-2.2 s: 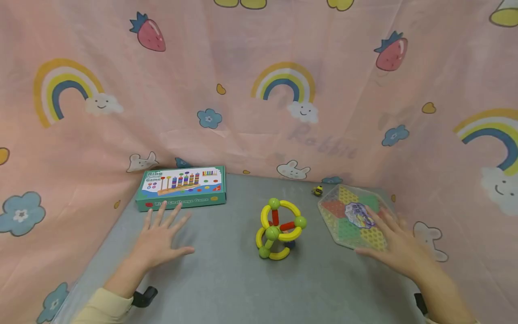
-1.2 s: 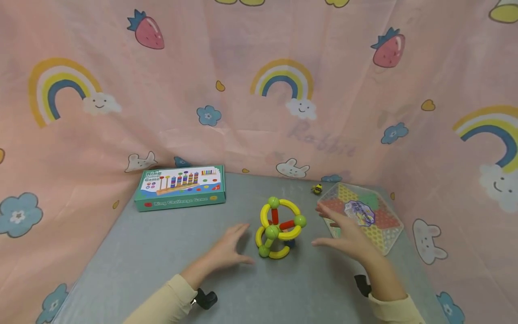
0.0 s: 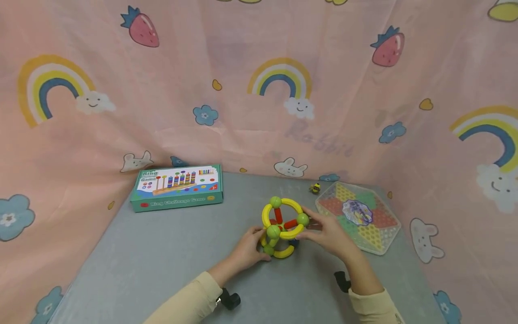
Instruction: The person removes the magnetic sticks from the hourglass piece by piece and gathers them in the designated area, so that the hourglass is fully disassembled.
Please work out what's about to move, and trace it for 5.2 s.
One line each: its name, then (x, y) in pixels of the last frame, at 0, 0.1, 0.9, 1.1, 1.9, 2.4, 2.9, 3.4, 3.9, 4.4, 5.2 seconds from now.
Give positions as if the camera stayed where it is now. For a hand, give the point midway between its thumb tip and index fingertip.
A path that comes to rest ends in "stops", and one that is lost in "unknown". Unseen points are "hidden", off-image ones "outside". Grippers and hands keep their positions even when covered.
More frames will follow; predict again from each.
curved yellow magnetic stick: (265, 214) (266, 214) (266, 216) (266, 216) (266, 216) (267, 215) (267, 213) (261, 208) (245, 209) (230, 216) (204, 222)
left hand: (275, 242) (273, 237) (279, 206) (279, 206) (279, 206) (280, 216) (279, 215) (274, 206) (259, 208) (244, 215) (217, 220)

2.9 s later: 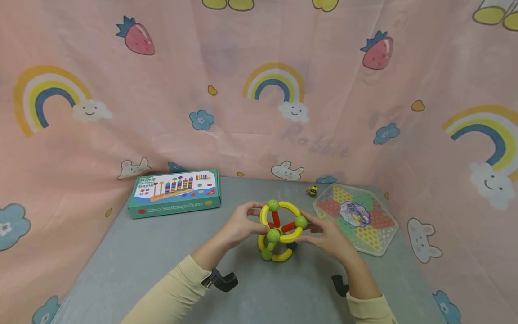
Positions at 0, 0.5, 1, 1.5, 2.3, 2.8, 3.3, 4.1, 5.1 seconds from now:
curved yellow magnetic stick: (263, 215) (257, 210) (241, 212) (226, 219) (201, 226) (196, 238) (195, 246) stops
left hand: (275, 217) (270, 209) (255, 211) (241, 218) (214, 225) (209, 237) (209, 246) (239, 226) (287, 238)
right hand: (304, 224) (305, 224) (304, 224) (306, 224) (305, 224) (304, 223) (305, 222) (303, 224) (301, 235)

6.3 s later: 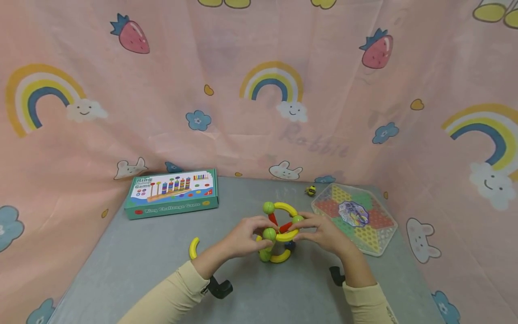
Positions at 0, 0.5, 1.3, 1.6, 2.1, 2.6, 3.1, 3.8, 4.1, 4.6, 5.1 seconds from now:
green magnetic ball: (270, 234) (259, 226) (210, 213) (204, 215) (201, 221) stops
curved yellow magnetic stick: (287, 237) (287, 237) (287, 237) (287, 237) (287, 237) (287, 237) (287, 237) (286, 238) (278, 239) (275, 236) (274, 233)
green magnetic ball: (298, 221) (298, 221) (298, 221) (298, 221) (298, 221) (298, 221) (298, 221) (299, 225) (295, 232) (295, 239) (292, 238)
curved yellow magnetic stick: (287, 207) (287, 207) (287, 207) (287, 207) (287, 207) (287, 207) (287, 207) (289, 208) (292, 213) (300, 221) (302, 222)
left hand: (282, 235) (272, 226) (222, 212) (216, 213) (211, 219) (214, 216) (258, 236) (273, 242) (272, 239) (277, 234) (274, 228)
right hand: (298, 234) (297, 229) (299, 220) (300, 220) (299, 220) (301, 220) (303, 220) (306, 219) (304, 221) stops

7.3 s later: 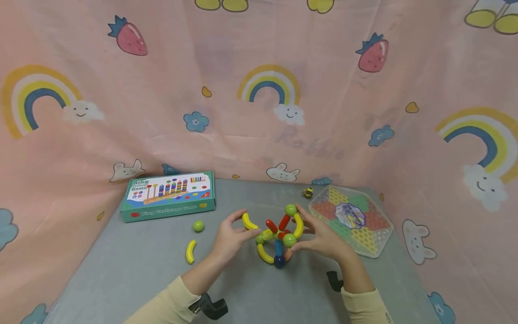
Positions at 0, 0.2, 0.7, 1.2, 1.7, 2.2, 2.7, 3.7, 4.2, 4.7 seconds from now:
curved yellow magnetic stick: (248, 223) (242, 225) (218, 237) (200, 249) stops
curved yellow magnetic stick: (299, 225) (299, 225) (299, 225) (299, 225) (299, 225) (299, 225) (300, 226) (299, 236) stops
left hand: (261, 218) (255, 220) (231, 235) (214, 248) (215, 247) (257, 243) (282, 244) (280, 237) (278, 223) (297, 241)

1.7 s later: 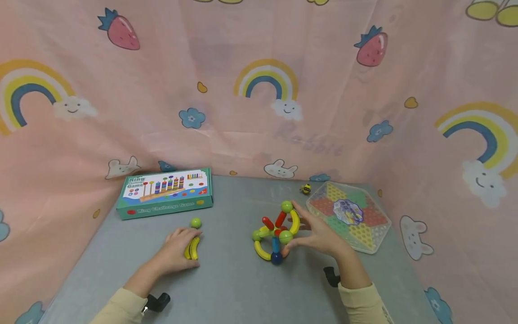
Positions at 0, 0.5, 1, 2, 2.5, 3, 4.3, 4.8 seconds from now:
green magnetic ball: (286, 237) (286, 237) (287, 238) (278, 238) stops
curved yellow magnetic stick: (295, 221) (295, 221) (297, 223) (296, 233) stops
left hand: (212, 245) (254, 240) (279, 242) (277, 234) (274, 221) (293, 238) stops

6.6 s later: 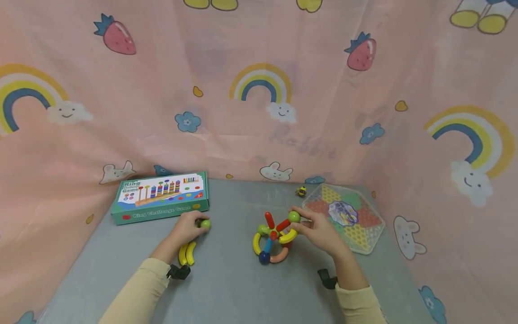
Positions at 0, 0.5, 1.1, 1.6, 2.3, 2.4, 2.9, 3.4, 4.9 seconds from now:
curved yellow magnetic stick: (288, 237) (288, 237) (288, 237) (287, 241) (272, 243) (270, 242) (272, 241) (270, 242) (234, 226)
left hand: (217, 223) (221, 220) (267, 248) (267, 240) (269, 232) (269, 233) (281, 239) (278, 236) (247, 220)
right hand: (297, 215) (298, 215) (296, 214) (297, 219) (292, 229) stops

